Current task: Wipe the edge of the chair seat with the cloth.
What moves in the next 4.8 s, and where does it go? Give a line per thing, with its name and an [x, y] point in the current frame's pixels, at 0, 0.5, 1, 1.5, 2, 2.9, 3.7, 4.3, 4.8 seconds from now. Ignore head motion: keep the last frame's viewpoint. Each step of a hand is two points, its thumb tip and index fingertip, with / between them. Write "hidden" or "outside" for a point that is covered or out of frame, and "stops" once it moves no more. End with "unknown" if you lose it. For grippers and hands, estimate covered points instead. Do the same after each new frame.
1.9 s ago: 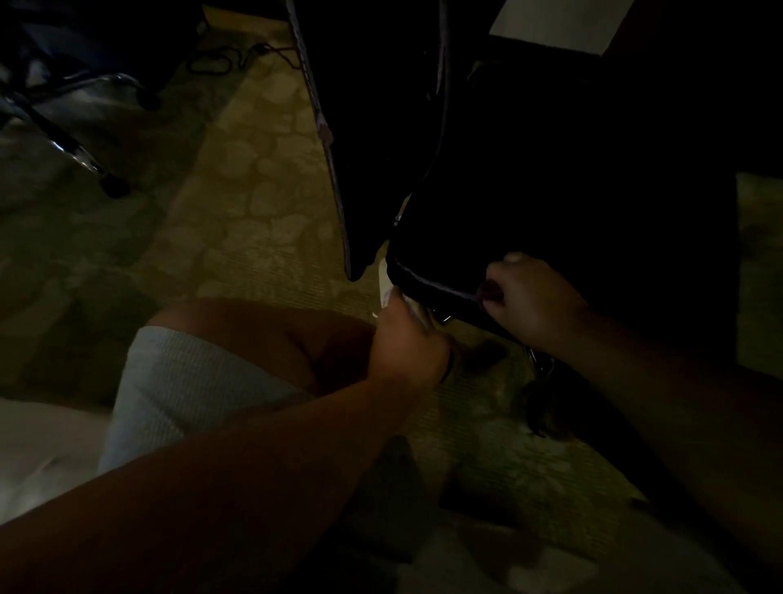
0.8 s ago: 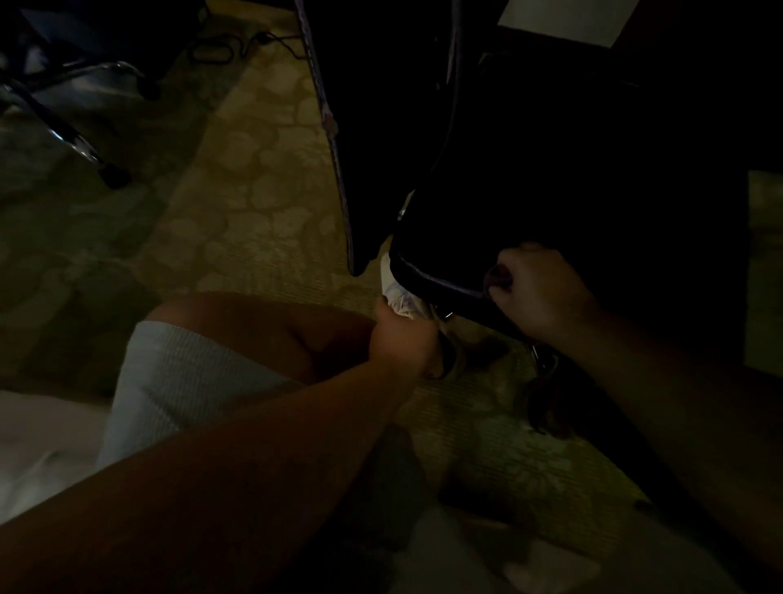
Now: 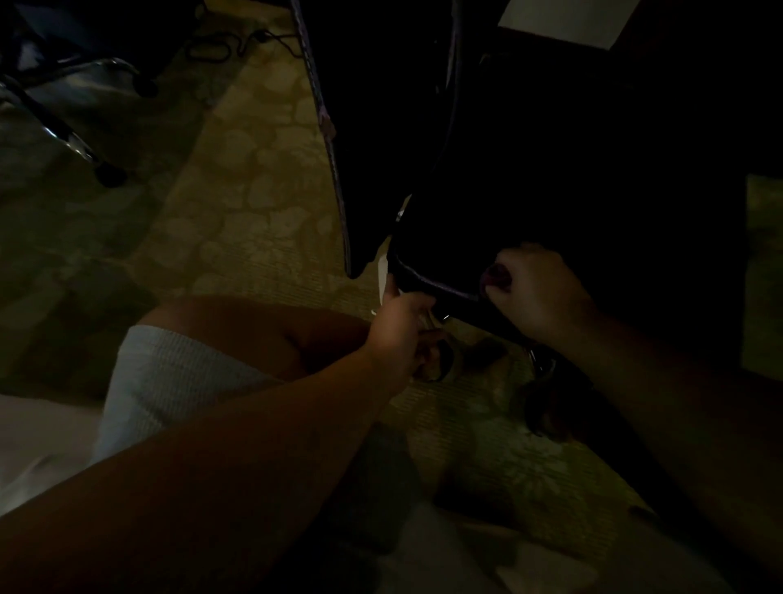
dark reddish cloth: [497, 277] [482, 292] [474, 292] [463, 265] [456, 247] [439, 221] [437, 221] [431, 227] [438, 217]
black leather swivel chair: [575, 190] [573, 192] [572, 191] [565, 180] [558, 176] [550, 166] stops
left hand: [426, 305]/[409, 280] [420, 312]/[387, 280] [419, 314]/[404, 272] [404, 291]/[402, 255] [395, 267]/[398, 237] [361, 223]/[385, 213] [355, 222]/[374, 212] [356, 222]/[382, 215] [356, 225]/[382, 217]
right hand: [489, 281]/[497, 266] [474, 298]/[479, 284] [467, 294]/[473, 278] [455, 266]/[465, 251] [450, 248]/[460, 236] [432, 226]/[440, 214] [431, 224]/[438, 212] [423, 232]/[428, 219] [431, 221]/[439, 212]

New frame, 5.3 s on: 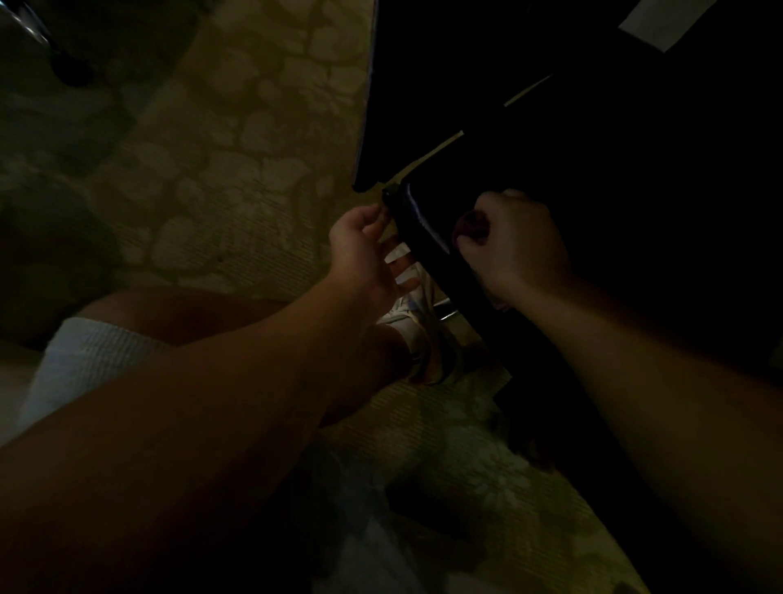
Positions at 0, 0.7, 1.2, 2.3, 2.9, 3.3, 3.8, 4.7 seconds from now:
dark reddish cloth: [471, 227] [452, 243] [455, 230] [447, 229] [442, 224] [447, 212] [450, 206] [433, 217]
right hand: [462, 229]/[473, 216] [444, 247]/[454, 231] [448, 234]/[457, 220] [440, 229]/[449, 212] [432, 227]/[441, 211] [440, 213]/[452, 198] [444, 206]/[458, 191] [425, 219]/[435, 199]

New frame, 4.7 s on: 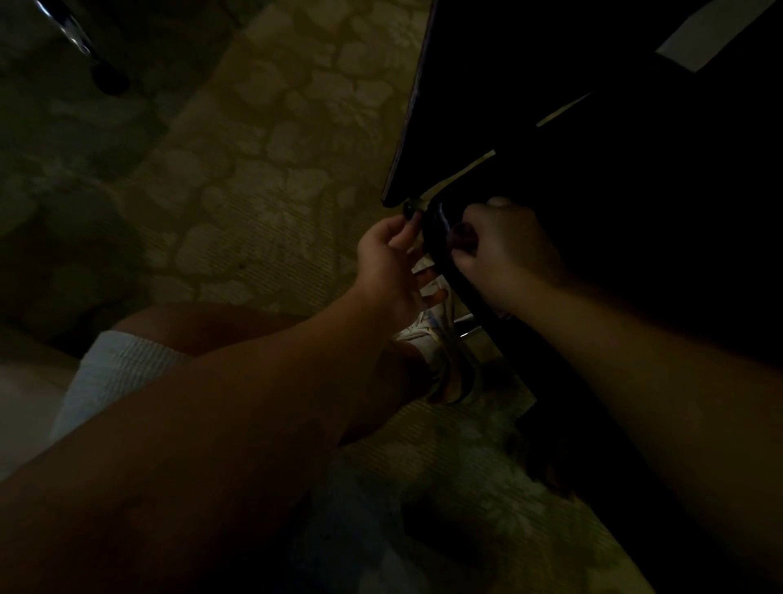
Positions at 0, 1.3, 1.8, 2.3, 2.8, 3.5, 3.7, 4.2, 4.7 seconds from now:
dark reddish cloth: [462, 238] [471, 214] [470, 209] [469, 204] [473, 193] [438, 203] [465, 190] [448, 201] [467, 254]
black leather swivel chair: [653, 216] [649, 217] [648, 216] [647, 215] [651, 207] [637, 214] [638, 211] [640, 214] [644, 226]
left hand: [407, 222]/[426, 218] [408, 225]/[437, 213] [413, 226]/[438, 214] [409, 226]/[437, 215] [412, 228]/[435, 217] [409, 229]/[436, 215] [410, 227]/[435, 215] [411, 229]/[434, 216] [416, 248]/[435, 241]
right hand: [455, 239]/[465, 219] [462, 217]/[474, 205] [464, 211]/[477, 199] [461, 207]/[475, 197] [460, 198]/[475, 190] [431, 201]/[442, 187] [458, 188]/[479, 184] [444, 200]/[457, 193] [461, 253]/[474, 234]

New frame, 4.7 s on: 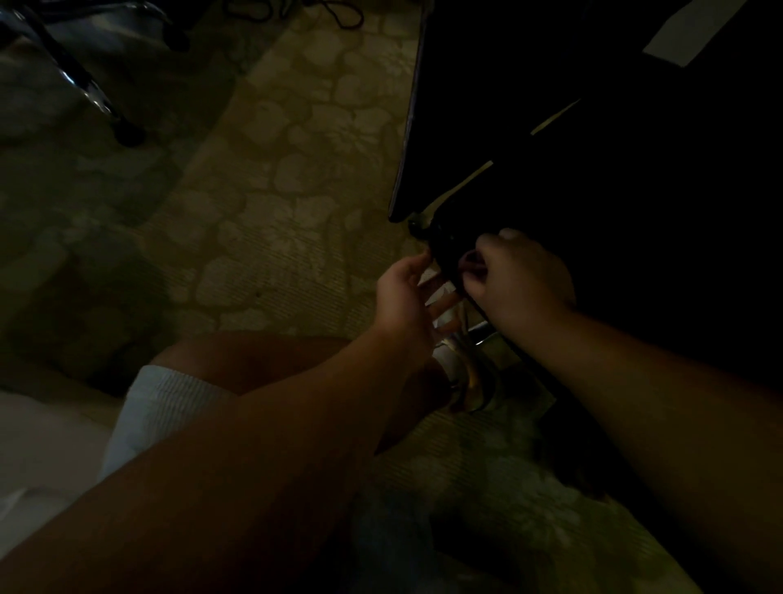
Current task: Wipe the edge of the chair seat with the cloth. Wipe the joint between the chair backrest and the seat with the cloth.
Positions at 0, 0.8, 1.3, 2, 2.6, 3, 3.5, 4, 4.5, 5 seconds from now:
dark reddish cloth: [472, 263] outside outside outside outside outside outside outside outside outside
black leather swivel chair: [642, 220] [705, 278] [734, 284] [717, 280] [754, 278] [756, 280] [771, 282] stops
left hand: [422, 262]/[440, 253] [732, 471]/[745, 409] [751, 490]/[747, 427] outside outside outside outside outside outside outside
right hand: [466, 262]/[478, 243] [782, 415]/outside outside outside outside outside outside outside outside outside

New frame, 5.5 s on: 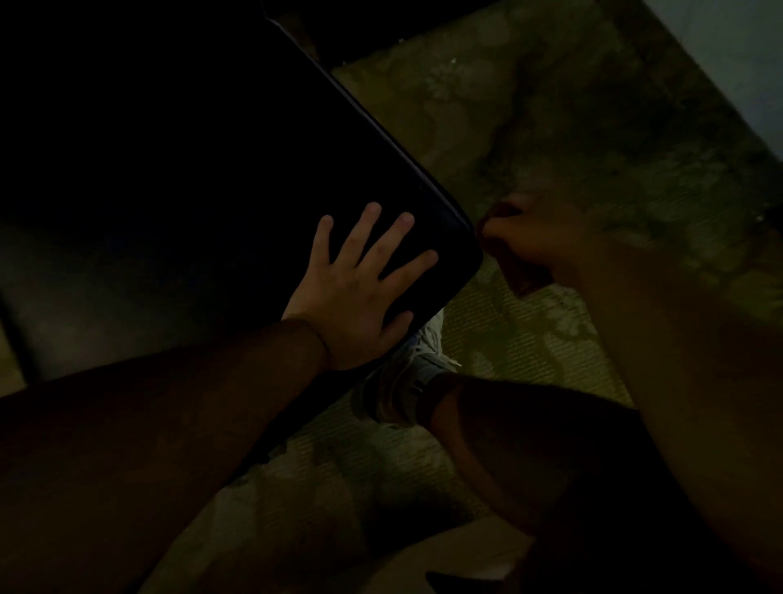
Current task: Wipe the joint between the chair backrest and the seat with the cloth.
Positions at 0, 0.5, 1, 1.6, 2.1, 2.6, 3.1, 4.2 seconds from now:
dark reddish cloth: [511, 252] [512, 263] [511, 270] [514, 267] [513, 257] [507, 250] [504, 247] [498, 253]
left hand: [411, 312]/[426, 245] [406, 325]/[422, 257] [402, 329]/[421, 262] [405, 325]/[421, 258] [407, 322]/[423, 254] [406, 321]/[423, 253] [406, 321]/[423, 254] [409, 275]/[414, 211]
right hand: [480, 221]/[485, 204] [476, 245]/[472, 239] [473, 251]/[472, 253] [475, 243]/[473, 235] [474, 240]/[473, 231] [468, 224]/[473, 212] [468, 220]/[476, 210] [464, 208]/[478, 192]

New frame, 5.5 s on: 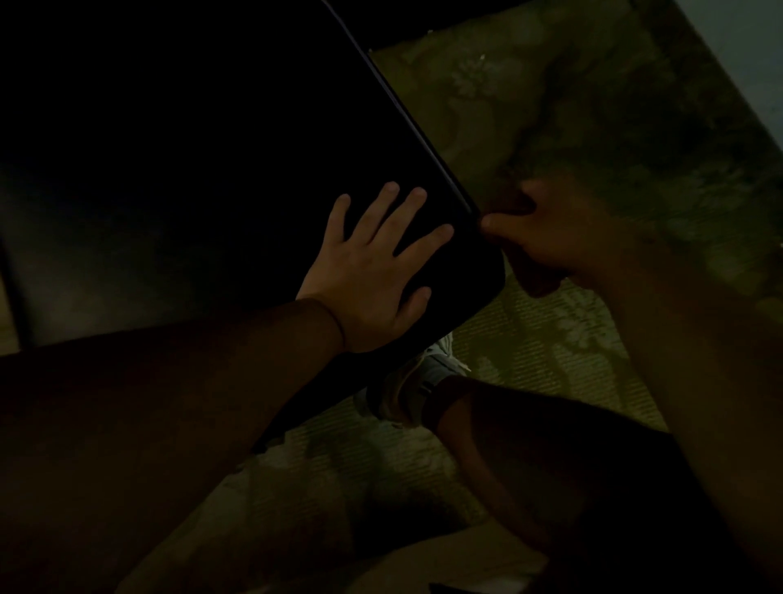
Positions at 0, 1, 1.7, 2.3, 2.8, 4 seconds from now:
dark reddish cloth: [522, 247] [508, 253] [512, 251] [500, 250] [495, 250] [472, 267]
black leather swivel chair: [235, 198] [232, 213] [235, 217] [229, 219] [228, 228] [222, 229]
left hand: [428, 286]/[439, 222] [415, 244]/[418, 224] [415, 251]/[407, 194] [402, 224]/[400, 199] [405, 224]/[397, 170] [392, 255]/[392, 197]
right hand: [481, 216]/[490, 213] [467, 225]/[482, 226] [475, 214]/[493, 219] [465, 214]/[483, 224] [459, 215]/[474, 222] [424, 245]/[435, 242]

